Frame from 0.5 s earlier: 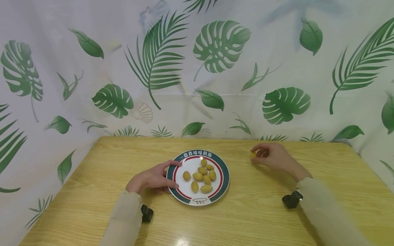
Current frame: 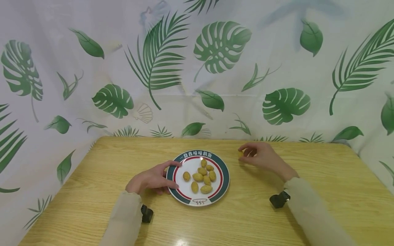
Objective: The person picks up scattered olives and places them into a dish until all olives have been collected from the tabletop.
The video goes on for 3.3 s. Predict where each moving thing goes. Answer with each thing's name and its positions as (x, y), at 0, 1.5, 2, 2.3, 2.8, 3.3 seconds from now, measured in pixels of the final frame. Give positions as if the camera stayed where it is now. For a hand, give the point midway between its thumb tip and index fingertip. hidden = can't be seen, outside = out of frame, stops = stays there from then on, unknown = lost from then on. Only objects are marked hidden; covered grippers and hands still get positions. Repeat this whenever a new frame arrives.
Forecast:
yellow-green olive: (241, 154) (214, 156) (204, 157) (200, 157) (197, 159) (198, 163)
right hand: (242, 153) (218, 155) (209, 156) (204, 157) (202, 159) (202, 161)

